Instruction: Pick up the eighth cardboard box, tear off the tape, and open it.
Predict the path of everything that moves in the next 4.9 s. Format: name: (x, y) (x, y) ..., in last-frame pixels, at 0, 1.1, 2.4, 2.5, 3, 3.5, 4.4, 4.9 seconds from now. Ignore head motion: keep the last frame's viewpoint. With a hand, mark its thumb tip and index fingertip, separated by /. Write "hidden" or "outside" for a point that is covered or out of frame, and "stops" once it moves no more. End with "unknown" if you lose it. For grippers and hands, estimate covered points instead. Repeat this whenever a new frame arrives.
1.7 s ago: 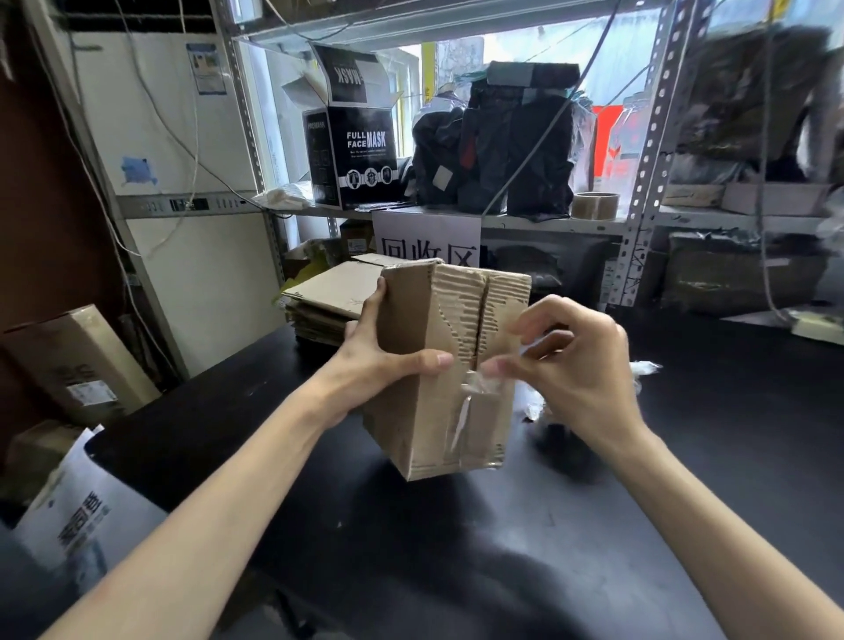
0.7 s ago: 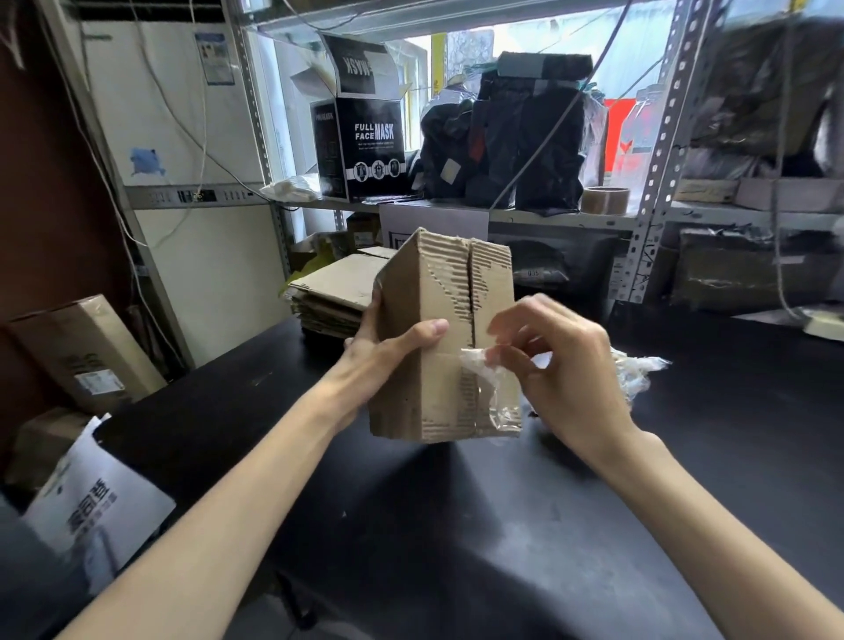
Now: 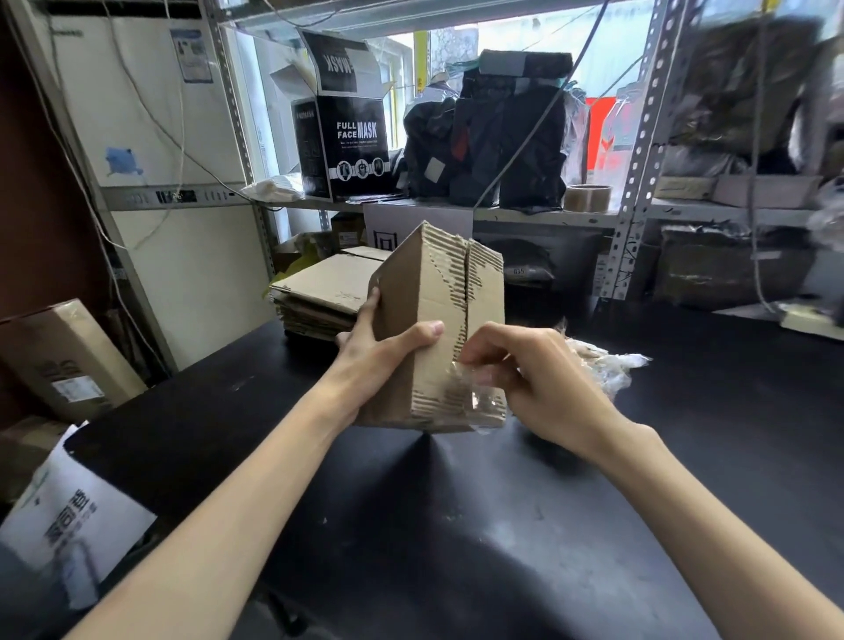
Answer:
small brown cardboard box: (430, 330) (416, 329) (421, 323) (421, 323) (423, 324) (412, 332) (397, 343) (397, 342)
strip of clear packing tape: (475, 388) (468, 375) (484, 371) (482, 372) (469, 384) (482, 368) (471, 368) (487, 364)
left hand: (445, 324)/(390, 281) (433, 330)/(372, 290) (467, 310)/(368, 285) (468, 309)/(370, 285) (468, 310)/(371, 285) (436, 303)/(359, 306) (433, 350)/(349, 296) (423, 350)/(349, 293)
right hand: (489, 371)/(465, 360) (480, 356)/(470, 359) (440, 376)/(455, 356) (435, 378)/(459, 366) (447, 383)/(470, 382) (460, 363)/(484, 353) (495, 379)/(482, 350) (517, 360)/(501, 345)

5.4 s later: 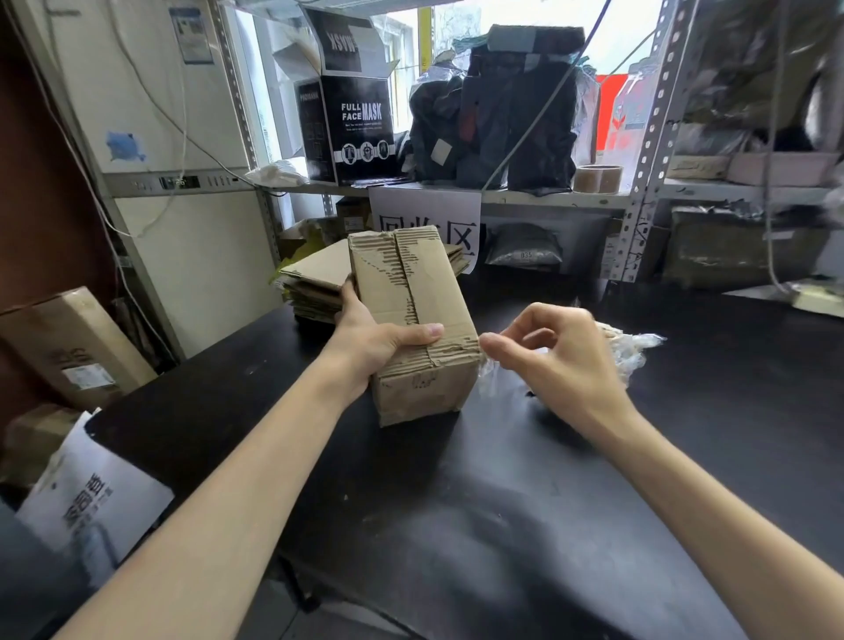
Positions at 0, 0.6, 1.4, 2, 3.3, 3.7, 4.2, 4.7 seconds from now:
small brown cardboard box: (414, 323) (418, 321) (423, 315) (423, 315) (424, 315) (424, 316) (424, 340) (441, 305)
strip of clear packing tape: (491, 369) (488, 365) (492, 362) (539, 344) (572, 334) hidden hidden hidden
left hand: (443, 332)/(363, 277) (458, 335)/(383, 277) (435, 339)/(374, 261) (425, 333)/(381, 266) (429, 337)/(380, 266) (444, 345)/(380, 260) (428, 311)/(378, 286) (393, 335)/(395, 261)
right hand: (482, 344)/(505, 350) (468, 404)/(495, 363) (489, 366)/(500, 353) (559, 331)/(562, 322) (584, 344)/(583, 324) (525, 338)/(528, 335) (457, 386)/(466, 307) (461, 345)/(504, 263)

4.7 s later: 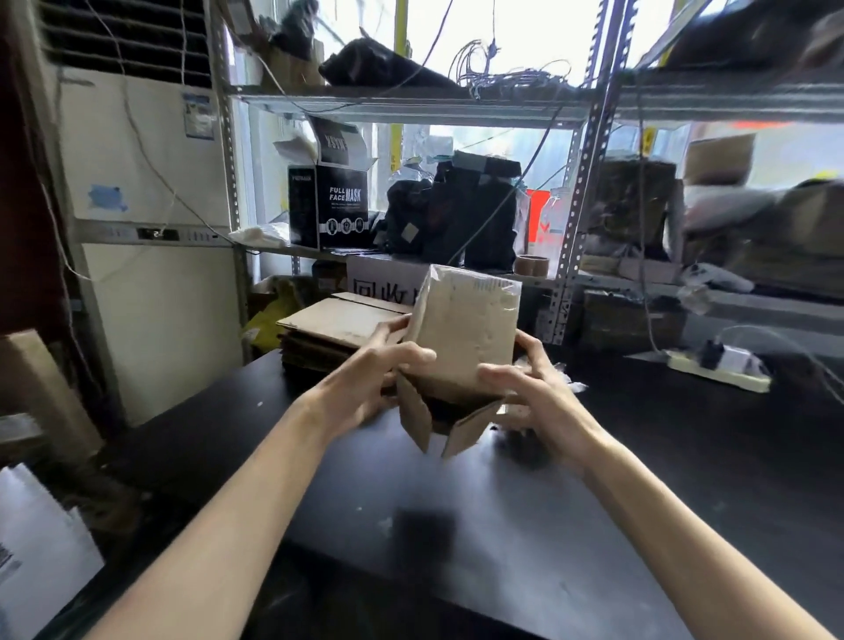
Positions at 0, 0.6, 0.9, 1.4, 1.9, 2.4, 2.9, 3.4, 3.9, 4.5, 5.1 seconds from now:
small brown cardboard box: (459, 350) (451, 383) (435, 391) (439, 379) (424, 378) (422, 374) (428, 366) (425, 358) (416, 358) (406, 356) (397, 359)
strip of clear packing tape: hidden hidden (459, 338) (459, 338) (459, 338) (462, 349) (465, 351) (453, 361) (447, 363) (454, 349) (441, 360)
left hand: (441, 365)/(418, 320) (476, 421)/(425, 314) (433, 409)/(458, 317) (441, 376)/(434, 322) (441, 386)/(414, 283) (450, 387)/(455, 304) (451, 378)/(458, 302) (443, 387)/(442, 306) (434, 389)/(434, 305) (415, 382)/(414, 300) (406, 384)/(396, 300)
right hand: (478, 373)/(494, 325) (469, 366)/(495, 354) (477, 348)/(499, 318) (470, 383)/(469, 353) (464, 345)/(455, 321) (453, 359)/(456, 344) (477, 353)/(475, 348) (453, 357)/(462, 312) (454, 362)/(460, 361) (459, 348)/(472, 326) (451, 369)/(450, 361)

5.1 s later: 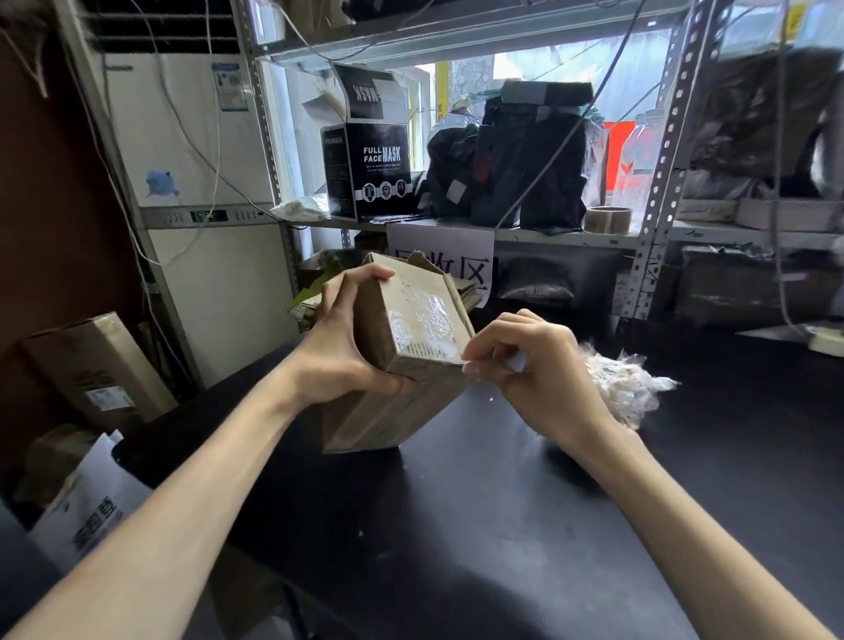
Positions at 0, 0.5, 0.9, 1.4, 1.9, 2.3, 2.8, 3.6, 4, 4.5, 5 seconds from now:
small brown cardboard box: (396, 356) (406, 356) (414, 354) (417, 354) (415, 350) (395, 353) (415, 354) (420, 355) (401, 354) stops
strip of clear packing tape: (455, 356) (467, 360) (502, 377) (518, 373) (517, 365) (501, 345) (519, 400) (509, 390) (480, 362) (476, 342) (491, 359)
left hand: (406, 389)/(396, 278) (458, 394)/(439, 284) (497, 396)/(471, 289) (477, 411)/(478, 281) (494, 397)/(480, 277) (461, 380)/(438, 266) (463, 426)/(458, 297) (458, 417)/(454, 293) (429, 404)/(406, 279) (435, 380)/(403, 273) (434, 403)/(403, 280)
right hand: (470, 367)/(465, 359) (456, 329)/(470, 314) (480, 355)/(494, 353) (492, 342)/(516, 286) (527, 366)/(514, 362) (513, 344)/(522, 341) (496, 364)/(510, 372) (521, 376)/(516, 377) (510, 366)/(505, 358) (500, 351)/(498, 346) (511, 370)/(521, 318)

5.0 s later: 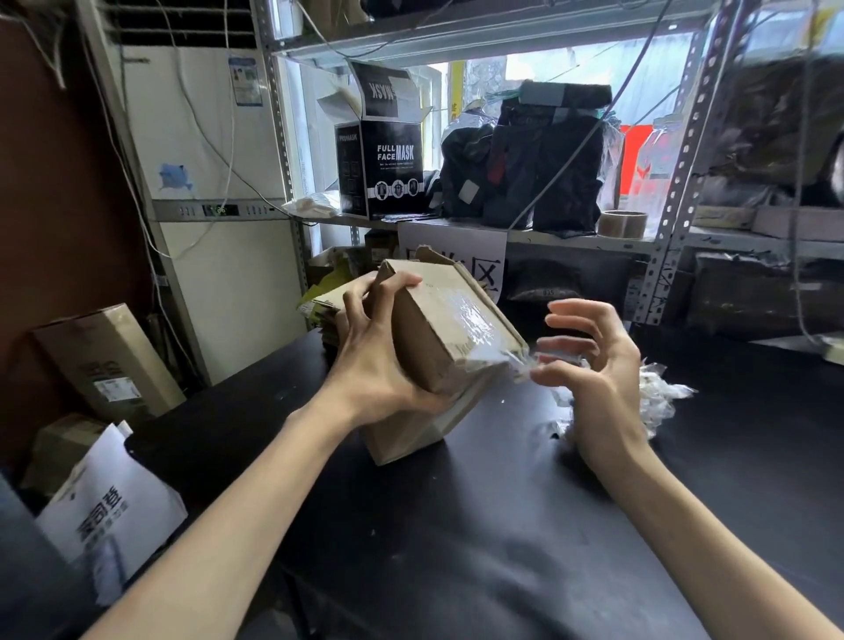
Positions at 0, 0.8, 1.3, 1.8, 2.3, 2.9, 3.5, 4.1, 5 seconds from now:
small brown cardboard box: (425, 354) (430, 344) (435, 346) (436, 341) (441, 343) (461, 352) (429, 352) (404, 350) (427, 354)
strip of clear packing tape: (512, 362) (522, 388) (531, 387) (517, 389) (534, 401) (555, 427) (528, 361) (472, 372) (515, 392)
left hand: (452, 404)/(423, 280) (478, 410)/(475, 314) (487, 400)/(488, 321) (493, 402)/(492, 321) (493, 417)/(497, 330) (496, 434)/(475, 278) (495, 393)/(415, 257) (466, 355)/(356, 255) (497, 388)/(413, 253)
right hand: (532, 374)/(542, 321) (495, 349)/(508, 340) (511, 355)/(511, 357) (523, 356)/(530, 363) (520, 359)/(529, 367) (508, 355)/(531, 336) (540, 346)/(568, 360) (506, 378)/(480, 370) (515, 355)/(522, 358)

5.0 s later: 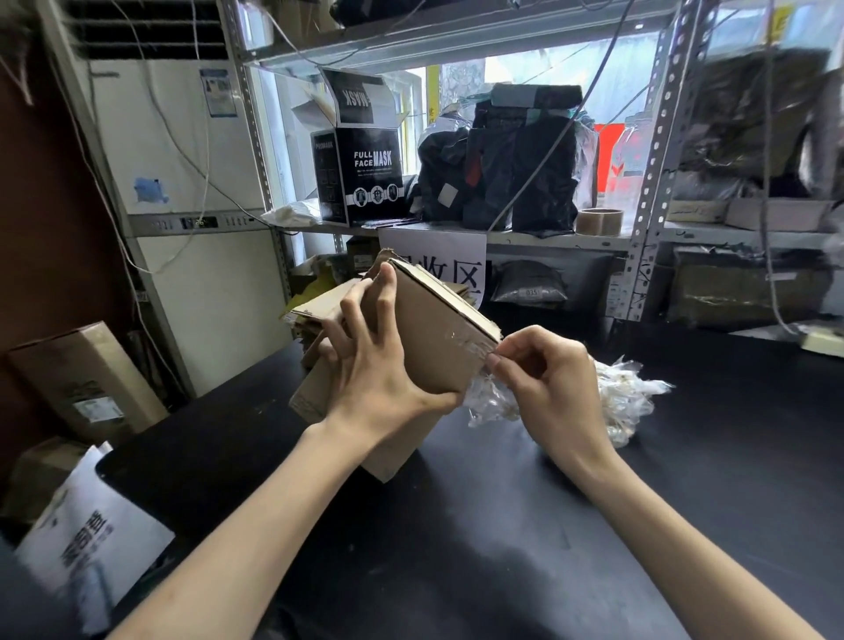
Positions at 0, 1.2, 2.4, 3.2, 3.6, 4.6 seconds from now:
small brown cardboard box: (398, 363) (391, 375) (440, 370) (432, 383) (433, 373) (437, 369)
strip of clear packing tape: (488, 397) (474, 391) (494, 361) (473, 358) (469, 370) (478, 396)
left hand: (470, 394)/(381, 261) (438, 394)/(342, 286) (457, 381)/(372, 281) (441, 388)/(369, 304) (432, 374)/(370, 311) (443, 367)/(391, 310)
right hand: (488, 359)/(493, 362) (481, 368)/(478, 357) (482, 358)/(509, 307) (478, 356)/(473, 346) (482, 347)/(478, 325) (486, 388)/(479, 371)

